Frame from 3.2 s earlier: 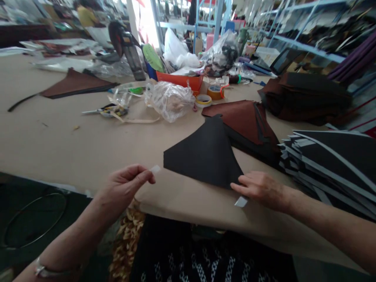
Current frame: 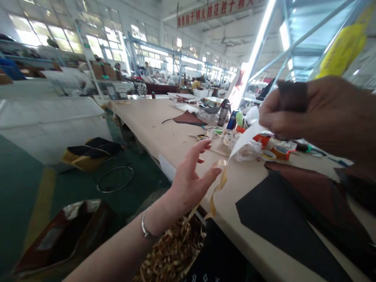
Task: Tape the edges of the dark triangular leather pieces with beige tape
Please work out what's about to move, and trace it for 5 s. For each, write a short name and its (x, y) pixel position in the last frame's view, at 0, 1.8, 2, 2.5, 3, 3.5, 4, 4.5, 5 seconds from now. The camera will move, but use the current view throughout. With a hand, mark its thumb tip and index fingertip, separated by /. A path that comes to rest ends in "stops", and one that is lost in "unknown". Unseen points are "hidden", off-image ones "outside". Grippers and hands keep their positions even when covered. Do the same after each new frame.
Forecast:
long beige tape strip: (226, 168) (220, 190) (215, 197) (223, 207) (200, 186) (217, 212) (220, 214) (199, 183) (205, 141)
small blade with yellow grip: (292, 97) (250, 217) (239, 218) (231, 211) (275, 178) (232, 210) (221, 202) (207, 211) (195, 220)
left hand: (217, 170)/(211, 144) (222, 195)/(219, 201) (223, 197)/(220, 203) (226, 206)/(227, 214) (203, 196)/(199, 203) (226, 212)/(225, 221) (219, 215)/(216, 222) (199, 193)/(194, 200) (217, 101)/(221, 112)
right hand: (260, 120)/(267, 124) (256, 227)/(253, 231) (246, 225)/(251, 236) (234, 216)/(238, 224) (267, 195)/(266, 193) (238, 217)/(234, 224) (229, 211)/(234, 222) unknown

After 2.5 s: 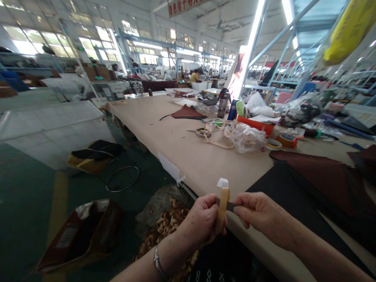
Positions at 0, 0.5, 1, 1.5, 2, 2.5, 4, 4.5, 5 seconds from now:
long beige tape strip: (223, 204) (197, 184) (216, 210) (221, 212) (195, 180) (196, 134) (230, 207) (268, 206) (283, 218)
small blade with yellow grip: (232, 208) (279, 170) (232, 208) (220, 199) (207, 209) (196, 217) (278, 171) (312, 184) (309, 200)
left hand: (226, 203)/(228, 211) (202, 194)/(197, 201) (225, 210)/(225, 219) (219, 212)/(217, 220) (195, 191)/(190, 199) (199, 82)/(205, 95) unknown
right hand: (236, 213)/(239, 222) (270, 189)/(269, 188) (239, 215)/(235, 223) (229, 209)/(234, 220) unknown

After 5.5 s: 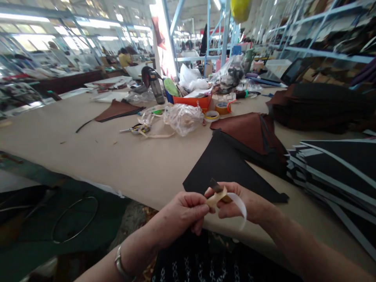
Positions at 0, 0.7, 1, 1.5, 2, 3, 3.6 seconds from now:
long beige tape strip: (216, 199) (224, 192) (225, 192) (228, 191) (231, 204) (232, 193) (231, 198)
small blade with yellow grip: (218, 189) (236, 184) (239, 182) (241, 192) (268, 186) (263, 213) (270, 210)
left hand: (211, 209)/(210, 220) (204, 205)/(217, 191) (211, 205)/(219, 193) (235, 204)/(231, 211) (220, 203)/(223, 213) (221, 197)/(222, 208) (221, 200)/(222, 211)
right hand: (220, 213)/(210, 196) (235, 185)/(231, 202) (231, 191)/(235, 198) (235, 199)/(236, 208) (257, 189)/(253, 191) (247, 217)/(250, 200) (256, 206)/(255, 209)

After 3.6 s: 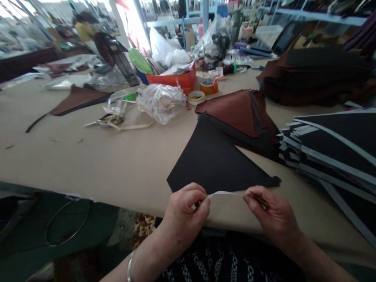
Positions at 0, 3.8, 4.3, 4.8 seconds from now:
long beige tape strip: (219, 193) (183, 194) (174, 196) (170, 198)
small blade with yellow grip: (261, 202) hidden (260, 174) (259, 174)
left hand: (207, 199)/(207, 211) (129, 193)/(126, 203) (107, 201)/(102, 209) (103, 202)/(87, 211)

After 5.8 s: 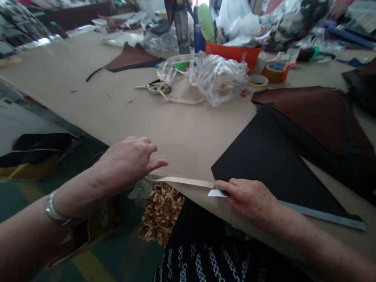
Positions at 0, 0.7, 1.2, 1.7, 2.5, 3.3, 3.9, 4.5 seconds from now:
dark triangular leather piece: (270, 166) (270, 166) (270, 166) (270, 166) (270, 166) (265, 163) (279, 236) (299, 259)
long beige tape strip: (191, 182) (212, 185) (210, 188) (209, 187) (217, 189) (230, 183) (240, 188) (280, 223)
small blade with yellow grip: (219, 193) (233, 182) (229, 193) (225, 198) (225, 200) (309, 168) (320, 187) (341, 226)
left hand: (173, 164)/(163, 160) (208, 186)/(203, 185) (200, 191)/(196, 187) (198, 189)/(198, 188) (217, 215)/(211, 221) (224, 188)/(218, 191) (235, 192)/(224, 198) (267, 230)/(257, 234)
right hand: (230, 193)/(217, 184) (235, 184)/(227, 190) (229, 192)/(230, 196) (224, 196)/(218, 184) (225, 196)/(216, 183) (311, 184)/(314, 185) outside (306, 230)/(295, 208)

